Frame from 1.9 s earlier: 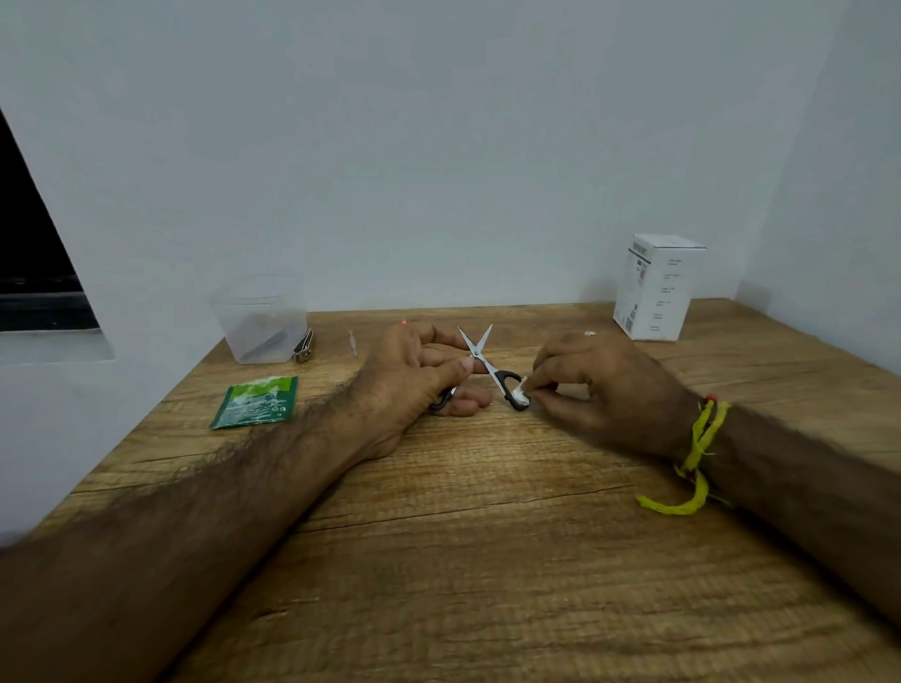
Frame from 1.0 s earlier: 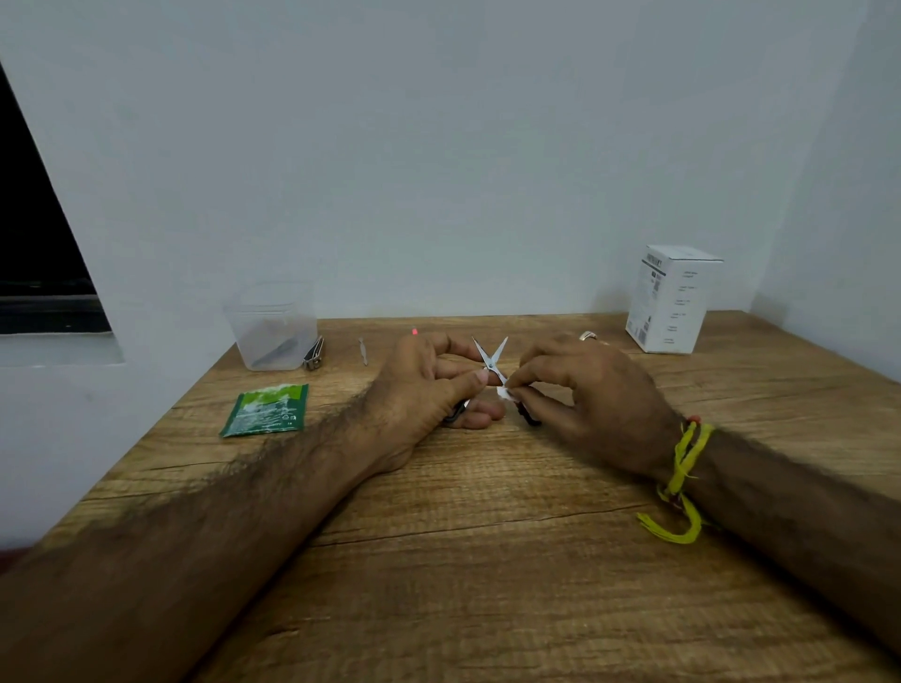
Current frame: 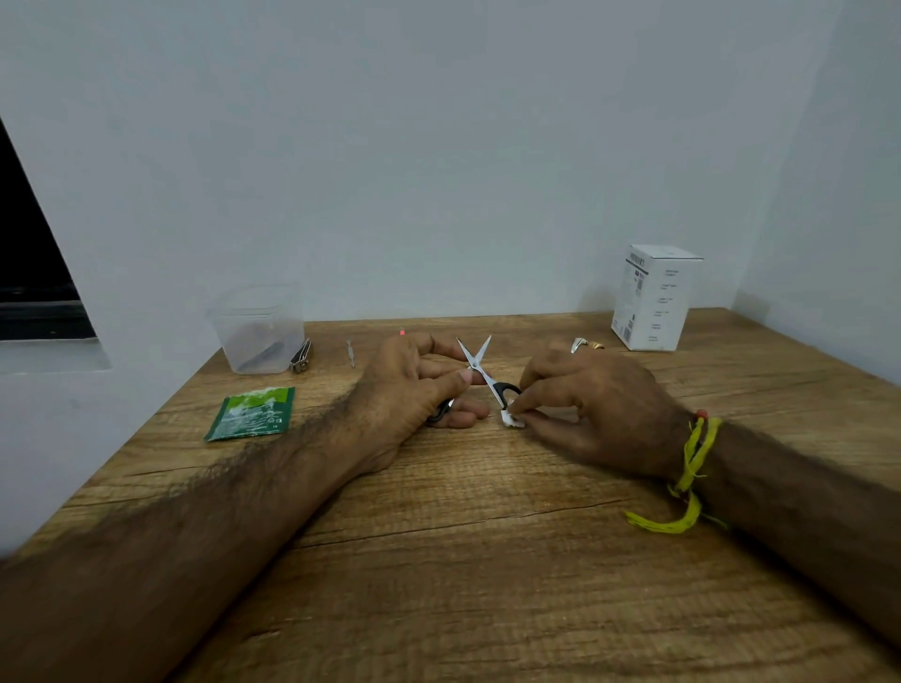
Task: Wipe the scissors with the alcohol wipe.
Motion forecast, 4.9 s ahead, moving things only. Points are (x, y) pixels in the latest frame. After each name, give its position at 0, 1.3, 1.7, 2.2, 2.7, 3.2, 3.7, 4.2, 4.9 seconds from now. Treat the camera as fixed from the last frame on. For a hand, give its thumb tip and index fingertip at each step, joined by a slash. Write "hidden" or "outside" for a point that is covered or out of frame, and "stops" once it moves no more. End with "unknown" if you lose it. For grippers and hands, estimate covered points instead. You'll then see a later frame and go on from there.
white alcohol wipe: (510, 418) (482, 328) (494, 324) (481, 342) (479, 341) (479, 333) (482, 337) (482, 343) (476, 357)
left hand: (471, 377)/(466, 361) (481, 379)/(476, 356) (493, 395)/(495, 358) (488, 384)/(486, 359) (490, 395)/(481, 369) (490, 394)/(481, 368) (489, 393)/(481, 367) (485, 390)/(475, 365) (471, 344)/(476, 352)
right hand: (519, 423)/(516, 419) (496, 325)/(493, 323) (509, 321)/(511, 326) (499, 347)/(492, 343) (501, 351)/(490, 343) (502, 344)/(489, 335) (500, 348)/(489, 341) (499, 359)/(487, 349) (496, 368)/(484, 364)

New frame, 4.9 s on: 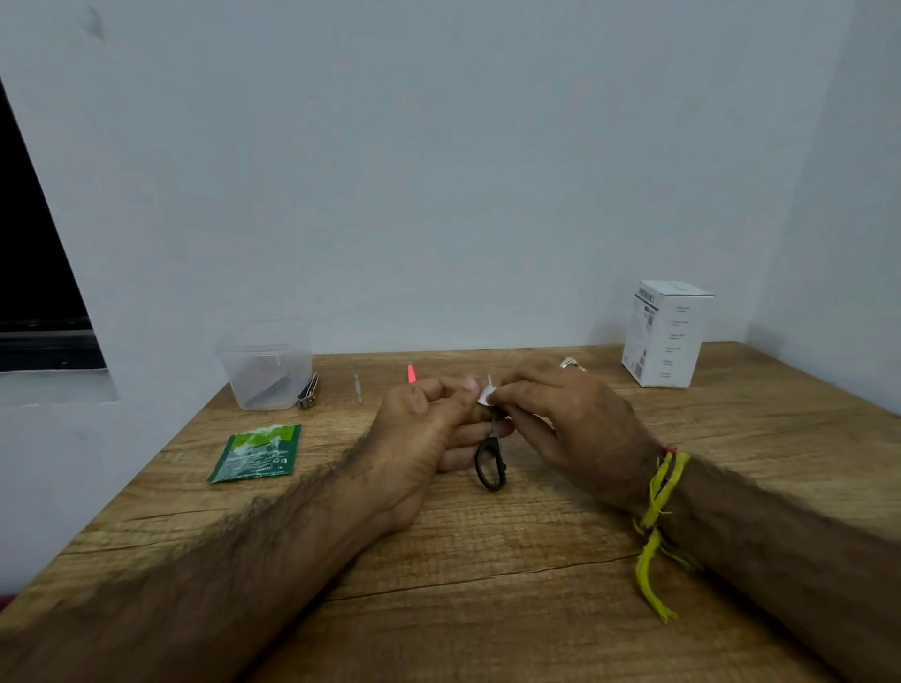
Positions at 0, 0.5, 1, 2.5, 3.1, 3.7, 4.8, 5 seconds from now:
small black-handled scissors: (494, 423) (487, 416) (482, 414) stops
white alcohol wipe: (486, 396) (486, 393) (476, 411) (469, 425) (458, 445) (461, 461) (481, 463) (483, 450)
right hand: (506, 408)/(493, 403) (513, 394)/(503, 384) (498, 423)/(485, 413) (488, 443)/(481, 432) (479, 455)/(473, 448) (482, 472)/(478, 469) (498, 480)/(488, 472) (498, 462)/(489, 458)

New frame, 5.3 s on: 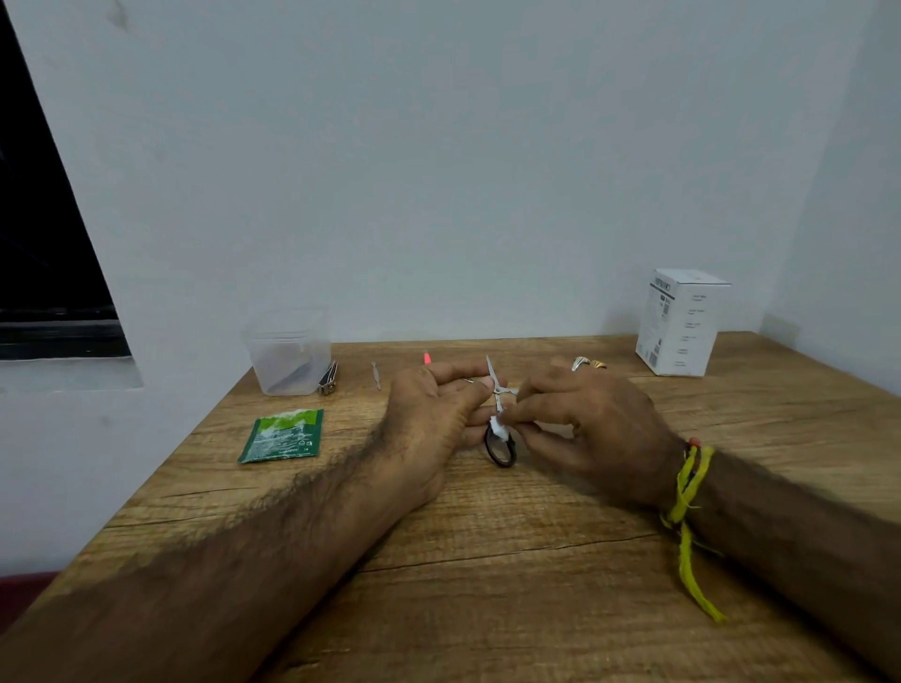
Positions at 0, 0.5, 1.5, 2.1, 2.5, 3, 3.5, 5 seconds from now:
white alcohol wipe: (498, 427) (494, 419) (489, 408) (501, 406) (489, 408) (496, 418) (492, 403) (489, 410)
right hand: (516, 426)/(506, 422) (506, 412)/(502, 406) (516, 418)/(502, 409) (515, 414)/(509, 410) (506, 420)/(499, 419) (505, 433)/(507, 440) (506, 419)/(502, 418) (511, 413)/(503, 404)

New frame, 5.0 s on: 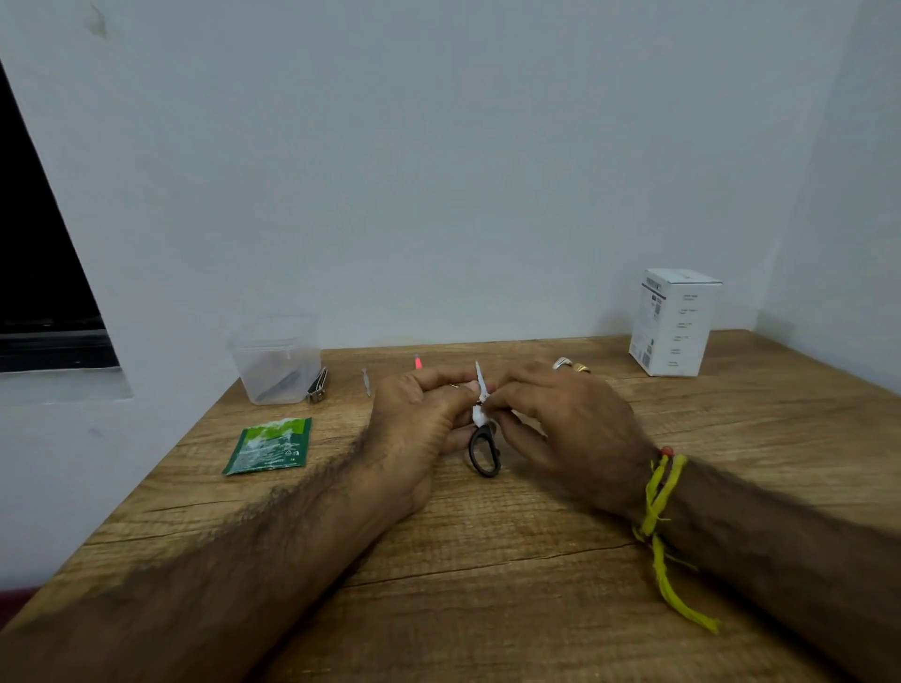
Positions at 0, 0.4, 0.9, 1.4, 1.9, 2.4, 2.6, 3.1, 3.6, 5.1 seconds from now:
small black-handled scissors: (484, 403) (484, 402) (481, 398) (469, 393) (474, 389) (463, 384) (464, 384) (467, 382) (464, 383) (465, 374)
white alcohol wipe: (479, 415) (480, 415) (481, 443) (463, 438) (480, 424) (473, 433) (480, 423) (478, 417) (472, 440) (488, 413)
left hand: (482, 390)/(485, 378) (480, 388)/(481, 376) (470, 386)/(472, 373) (459, 385)/(457, 375) (475, 386)/(467, 376) (470, 384)/(455, 366) (472, 382)/(455, 369) (472, 384)/(454, 370) (473, 387)/(453, 372) (473, 375)/(449, 367)
right hand: (500, 418)/(493, 410) (497, 420)/(489, 416) (482, 453)/(484, 455) (470, 437)/(471, 452) (484, 427)/(476, 438) (481, 418)/(477, 427) (481, 409)/(481, 419) (477, 416)/(479, 432) (480, 438)/(476, 447) (483, 411)/(492, 433)

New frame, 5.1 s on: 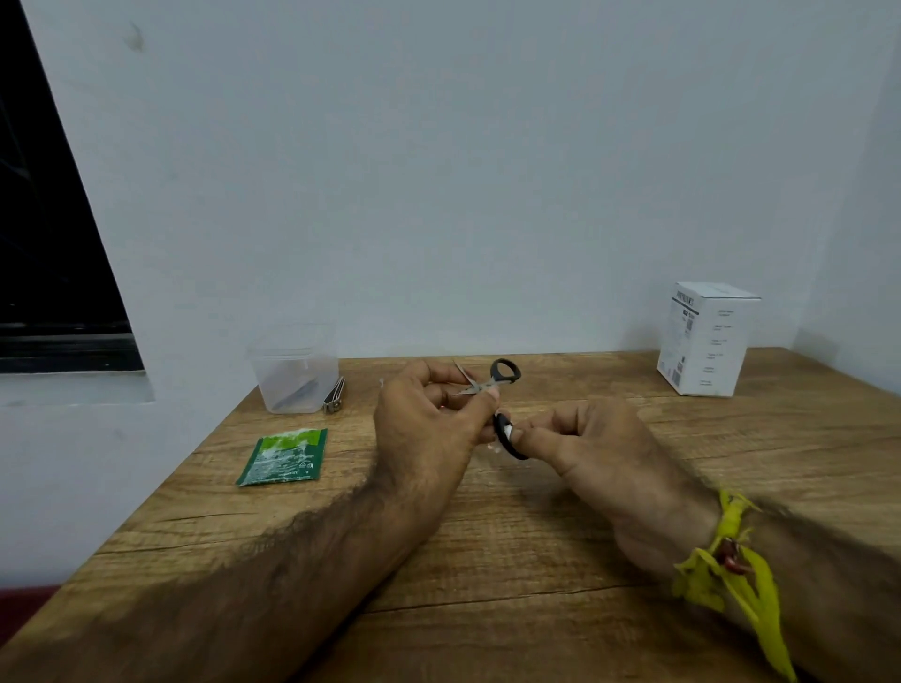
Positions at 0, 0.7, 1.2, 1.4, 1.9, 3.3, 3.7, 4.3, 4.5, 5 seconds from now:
small black-handled scissors: (484, 389) (490, 382) (490, 395) (496, 397) (499, 407) (494, 389) (485, 393) (471, 386) (481, 394) (467, 398)
white alcohol wipe: (508, 431) (518, 415) (500, 457) (515, 471) hidden (528, 391) (551, 364) (551, 375) (533, 386) (529, 385)
left hand: (493, 390)/(469, 381) (497, 383)/(473, 380) (497, 399)/(476, 384) (501, 401)/(481, 384) (506, 410)/(486, 389) (491, 388)/(478, 386) (485, 386)/(444, 354) (467, 370)/(456, 366) (480, 373)/(484, 377) (466, 372)/(480, 380)
right hand: (504, 429)/(513, 453) (510, 414)/(519, 433) (509, 459)/(508, 476) (520, 467)/(510, 471) (528, 459)/(511, 459) (538, 392)/(530, 391) (561, 367)/(553, 371) (557, 382)/(557, 380) (535, 391)/(539, 389) (530, 388)/(537, 393)

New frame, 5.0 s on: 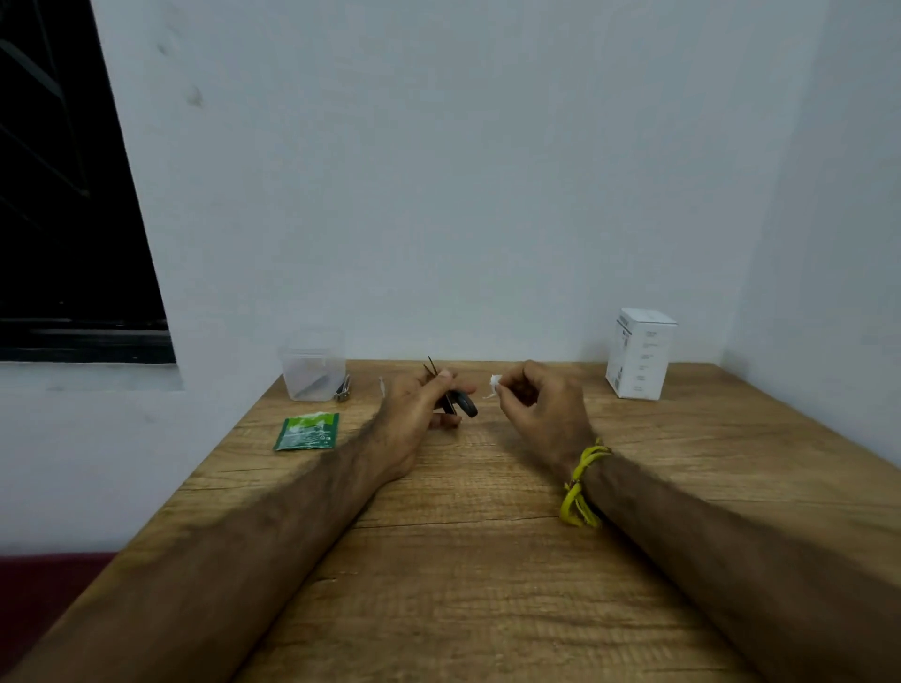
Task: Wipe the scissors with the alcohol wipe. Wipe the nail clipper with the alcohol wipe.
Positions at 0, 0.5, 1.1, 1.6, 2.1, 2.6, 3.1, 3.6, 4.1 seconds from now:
small black-handled scissors: (449, 391) (427, 403) (430, 382) (443, 375) (386, 362) (299, 320) (306, 344) (313, 369) (313, 369)
white alcohol wipe: (496, 383) (464, 369) (452, 375) (462, 373) (465, 365) (404, 346) (421, 341) (501, 332) (483, 334)
left hand: (449, 372)/(460, 379) (426, 383)/(436, 376) (432, 362)/(433, 356) (443, 384)/(439, 379) (379, 369)/(372, 362) (295, 323)/(294, 316) (310, 341)/(306, 328) (421, 375)/(406, 379) (437, 380)/(413, 375)
right hand: (496, 386)/(501, 390) (468, 366)/(473, 372) (455, 374)/(460, 379) (467, 378)/(465, 380) (469, 363)/(470, 371) (411, 346)/(413, 352) (428, 342)/(428, 347) (504, 335)/(503, 340) (487, 334)/(489, 341)

